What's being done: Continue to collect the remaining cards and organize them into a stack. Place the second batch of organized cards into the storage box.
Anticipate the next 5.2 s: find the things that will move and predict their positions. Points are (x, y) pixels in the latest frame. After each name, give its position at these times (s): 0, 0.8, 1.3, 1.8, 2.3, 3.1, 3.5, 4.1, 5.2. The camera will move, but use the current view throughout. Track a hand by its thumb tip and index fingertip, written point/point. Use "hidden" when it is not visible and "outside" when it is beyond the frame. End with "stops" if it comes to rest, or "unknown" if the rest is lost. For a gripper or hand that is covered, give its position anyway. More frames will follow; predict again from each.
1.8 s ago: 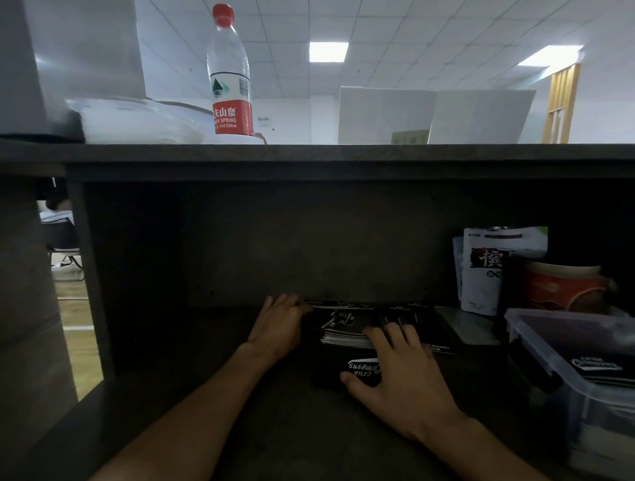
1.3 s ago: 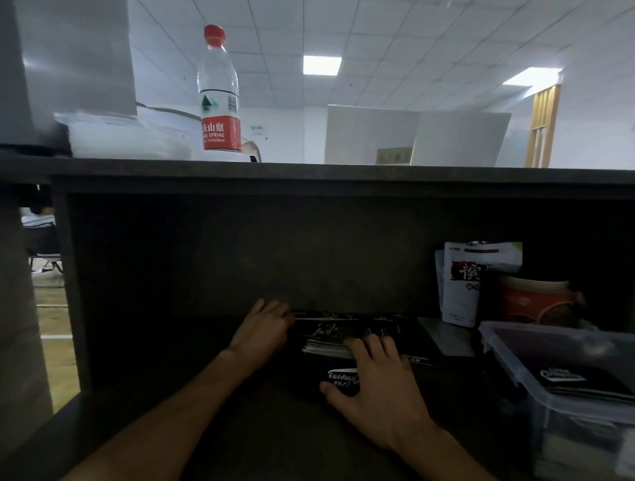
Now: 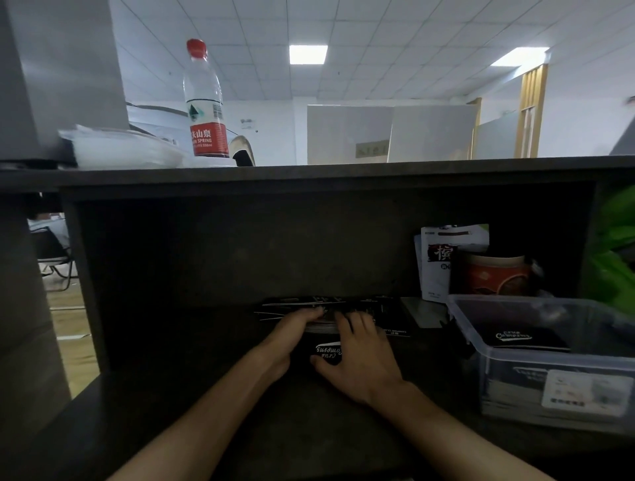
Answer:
thick stack of black cards: (325, 346) (325, 346) (377, 294) (569, 329) (536, 345) (516, 336) (538, 345) stops
left hand: (324, 314)/(331, 317) (316, 320)/(327, 312) (310, 307)/(323, 315) (499, 412)/(460, 384) (510, 413)/(480, 400) (506, 402)/(490, 368) (518, 413)/(497, 374) (525, 421)/(498, 384) (329, 345)/(331, 324)
right hand: (312, 354)/(335, 307) (322, 347)/(334, 311) (381, 282)/(390, 263) (544, 319)/(553, 337) (516, 345)/(515, 345) (517, 345)/(521, 346) (534, 353)/(536, 353) (527, 292)/(569, 325) (370, 371)/(379, 376)

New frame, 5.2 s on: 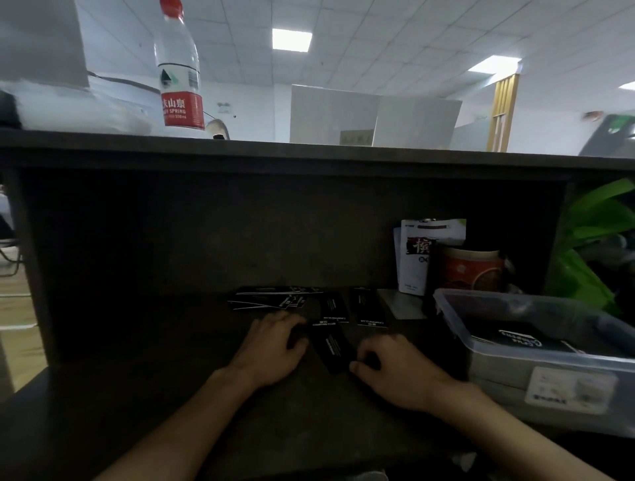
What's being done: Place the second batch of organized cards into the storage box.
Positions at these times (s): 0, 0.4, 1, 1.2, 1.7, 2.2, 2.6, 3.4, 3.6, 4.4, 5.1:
thinner stack of black cards: (332, 345) (323, 342) (316, 351) (326, 358) (342, 339) (339, 336) (339, 321) (345, 335) (335, 333) (329, 332) (341, 341)
black card with white logo: (333, 307) (333, 307) (333, 307) (333, 307) (333, 307) (335, 304) (298, 370) (320, 330) hidden hidden hidden
left hand: (307, 335)/(309, 314) (309, 350)/(316, 331) (334, 374)/(323, 337) (334, 374)/(332, 344) (333, 330)/(346, 336) (320, 289)/(332, 313) (334, 406)/(336, 373) (338, 340)/(331, 321) (337, 341)/(309, 305) (325, 333)/(311, 309) (366, 303)/(378, 294)
right hand: (348, 362)/(357, 367) (321, 351)/(338, 344) (353, 335)/(353, 331) (364, 340)/(359, 340) (341, 342)/(333, 326) (356, 325)/(357, 320) (358, 330)/(347, 310) (344, 340)/(337, 339) (331, 339)/(337, 339) (339, 342)/(341, 339) (360, 337)/(360, 324)

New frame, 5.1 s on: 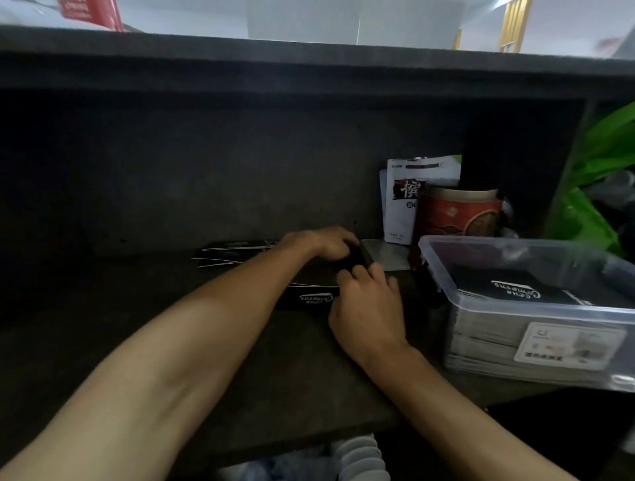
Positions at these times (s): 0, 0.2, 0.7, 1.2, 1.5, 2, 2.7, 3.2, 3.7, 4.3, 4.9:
thinner stack of black cards: (313, 298) (314, 297) (315, 283) (320, 297) (324, 296) (316, 300) (297, 294) (296, 300) (294, 298) (297, 298) (274, 293)
black card with white logo: (355, 256) (348, 258) (348, 258) (348, 258) (343, 264) (268, 296) (265, 289) hidden hidden hidden hidden
black card with white logo: hidden hidden hidden hidden hidden hidden hidden hidden (246, 259) (243, 284) hidden
left hand: (345, 255)/(359, 245) (330, 270)/(333, 251) (273, 252)/(284, 265) (333, 251)/(337, 253) (348, 278)/(354, 269) (272, 304)/(281, 287) (281, 258)/(294, 288) (225, 250)/(226, 244) (227, 259)/(231, 248) (239, 291)/(231, 277) (228, 237)/(233, 250)
right hand: (333, 293)/(334, 279) (335, 292)/(334, 273) (322, 294)/(346, 265) (325, 287)/(332, 272) (335, 284)/(342, 265) (328, 292)/(331, 272) (301, 301)/(309, 258) (296, 302)/(304, 276) (297, 300)/(307, 273) (295, 300)/(305, 273) (271, 296)/(283, 267)

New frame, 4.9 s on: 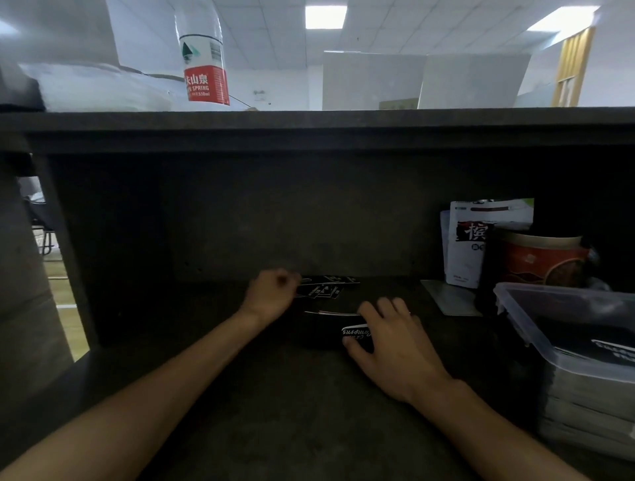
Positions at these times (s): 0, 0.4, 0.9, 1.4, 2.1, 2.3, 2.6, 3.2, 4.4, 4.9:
thinner stack of black cards: (342, 331) (341, 331) (343, 332) (359, 318) (347, 327) (347, 328) (347, 327) (350, 325) (356, 322) (347, 325)
black card with white logo: hidden (294, 281) (290, 279) (317, 296) hidden hidden hidden hidden hidden hidden
black card with white logo: hidden hidden hidden hidden (309, 277) (307, 278) (308, 282) (291, 285) (341, 280) hidden
left hand: (297, 272)/(300, 285) (279, 287)/(261, 287) (275, 290)/(257, 292) (302, 287)/(317, 293) (291, 280)/(271, 281) (284, 283)/(271, 283) (299, 279)/(268, 281) (272, 279)/(256, 275) (312, 277)/(313, 275) (299, 296)/(306, 299)
right hand: (340, 334)/(350, 306) (343, 333)/(352, 310) (343, 333)/(354, 312) (360, 321)/(378, 297) (345, 323)/(356, 305) (346, 325)/(358, 309) (346, 324)/(358, 308) (346, 323)/(362, 309) (352, 322)/(365, 298) (345, 326)/(353, 298)

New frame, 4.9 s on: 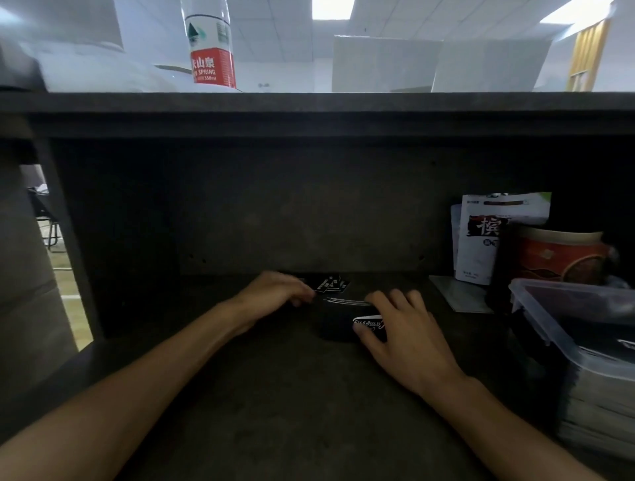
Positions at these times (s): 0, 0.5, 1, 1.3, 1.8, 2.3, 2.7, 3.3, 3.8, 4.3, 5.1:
thinner stack of black cards: (355, 320) (357, 320) (355, 320) (351, 321) (350, 319) (352, 320) (348, 326) (350, 325) (353, 320) (350, 321) (341, 319)
black card with white logo: hidden (290, 276) (333, 292) hidden hidden hidden hidden hidden hidden hidden hidden
black card with white logo: hidden hidden hidden hidden (308, 282) (313, 291) (293, 307) (295, 310) (336, 297) hidden hidden
left hand: (305, 290)/(313, 293) (267, 272)/(264, 270) (304, 282)/(313, 286) (294, 274)/(297, 274) (285, 285)/(283, 287) (311, 293)/(327, 294) (298, 321)/(309, 293) (302, 320)/(312, 308) (318, 289)/(321, 304) (340, 290)/(348, 284) (290, 269)/(300, 267)
right hand: (353, 321)/(361, 292) (353, 321)/(362, 299) (352, 323)/(358, 283) (353, 322)/(355, 289) (352, 324)/(356, 292) (353, 323)/(355, 277) (353, 329)/(358, 304) (353, 327)/(360, 306) (352, 324)/(359, 289) (346, 327)/(354, 292) (325, 319)/(353, 287)

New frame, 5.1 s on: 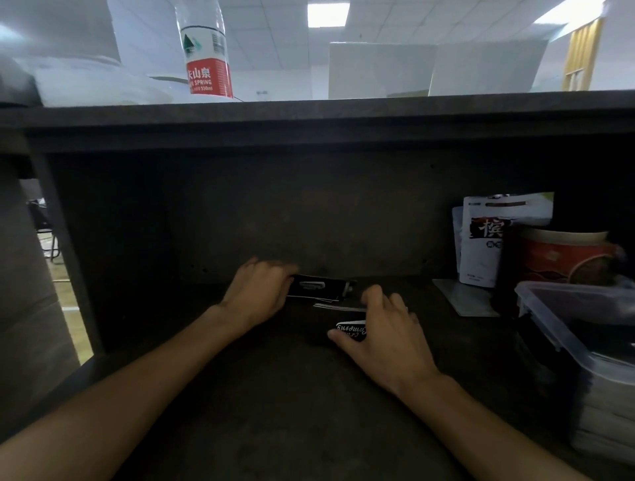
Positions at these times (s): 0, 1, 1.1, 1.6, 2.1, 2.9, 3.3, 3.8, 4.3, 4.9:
black card with white logo: (316, 288) (312, 283) (311, 272) (327, 303) hidden hidden hidden hidden hidden hidden
left hand: (291, 277)/(301, 274) (285, 293)/(288, 290) (284, 287)/(286, 283) (312, 306)/(329, 311) (294, 295)/(299, 289) (335, 288)/(342, 290) (305, 277)/(313, 270) (302, 310)/(306, 291) (308, 296)/(309, 303) (315, 277)/(320, 285)
right hand: (328, 328)/(355, 294) (333, 321)/(343, 296) (333, 323)/(343, 299) (332, 327)/(342, 287) (330, 324)/(340, 295) (334, 328)/(349, 296) (328, 329)/(342, 298) stops

